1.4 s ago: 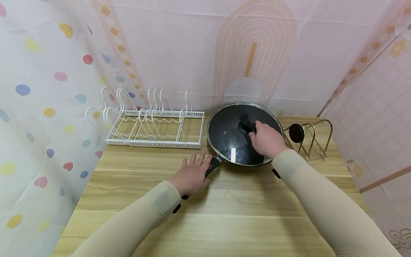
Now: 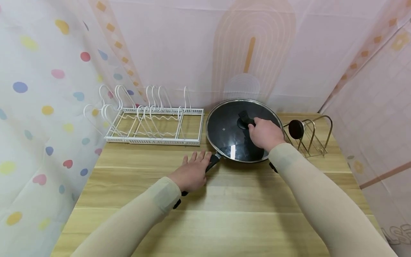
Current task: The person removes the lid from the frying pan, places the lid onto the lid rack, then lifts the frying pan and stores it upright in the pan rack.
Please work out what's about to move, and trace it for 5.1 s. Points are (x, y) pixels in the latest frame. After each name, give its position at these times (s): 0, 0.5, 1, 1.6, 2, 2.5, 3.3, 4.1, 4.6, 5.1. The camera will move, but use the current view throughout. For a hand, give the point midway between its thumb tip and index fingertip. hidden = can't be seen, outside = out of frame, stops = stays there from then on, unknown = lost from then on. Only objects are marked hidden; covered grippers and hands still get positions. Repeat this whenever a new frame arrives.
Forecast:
glass lid with black handle: (244, 131) (244, 130) (244, 131) (245, 131) (245, 130) (244, 128) (248, 126) (250, 117) (254, 114) (258, 112)

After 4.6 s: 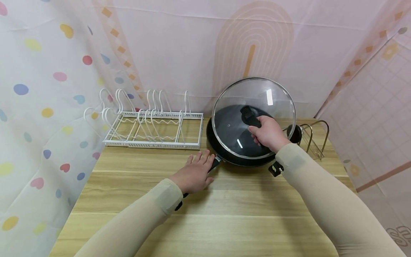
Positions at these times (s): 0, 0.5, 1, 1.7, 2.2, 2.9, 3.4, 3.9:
glass lid with black handle: (254, 118) (258, 116) (265, 111) (283, 104) (297, 100) (317, 98) (329, 98) (336, 99)
right hand: (243, 122) (242, 124) (247, 121) (265, 116) (276, 113) (291, 109) (301, 109) (306, 110)

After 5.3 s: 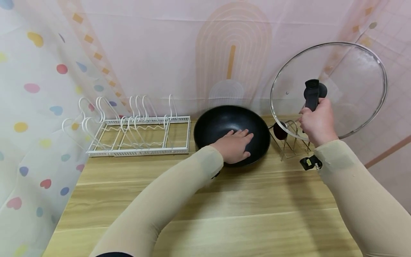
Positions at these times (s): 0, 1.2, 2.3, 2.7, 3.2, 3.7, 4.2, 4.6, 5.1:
glass lid with black handle: (328, 91) (336, 89) (339, 94) (337, 97) (335, 99) (331, 102) (326, 107) (324, 111) (319, 116)
left hand: (241, 144) (264, 137) (271, 142) unknown
right hand: (299, 103) (304, 104) (307, 108) (305, 111) (304, 114) (302, 116) (298, 119) (297, 124) (293, 129)

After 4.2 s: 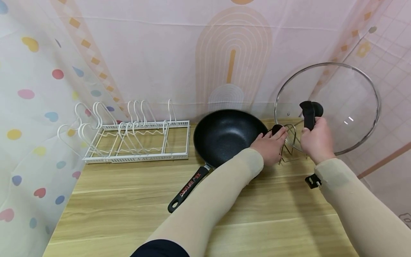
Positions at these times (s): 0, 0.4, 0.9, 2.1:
glass lid with black handle: (328, 109) (325, 113) (320, 119) (316, 122)
right hand: (300, 122) (298, 127) (294, 131) (292, 132)

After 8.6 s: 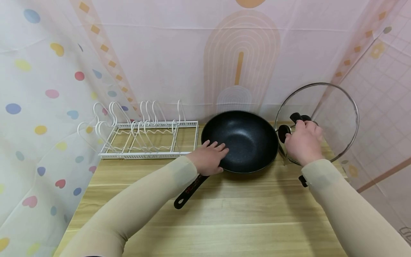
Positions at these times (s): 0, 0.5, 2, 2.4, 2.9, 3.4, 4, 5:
left hand: (217, 159) (209, 165) (204, 173) (205, 175) (206, 177) (207, 178) (210, 180) unknown
right hand: (282, 129) (267, 133) (250, 152) (250, 152) (250, 151) (249, 150) (249, 149) (243, 152)

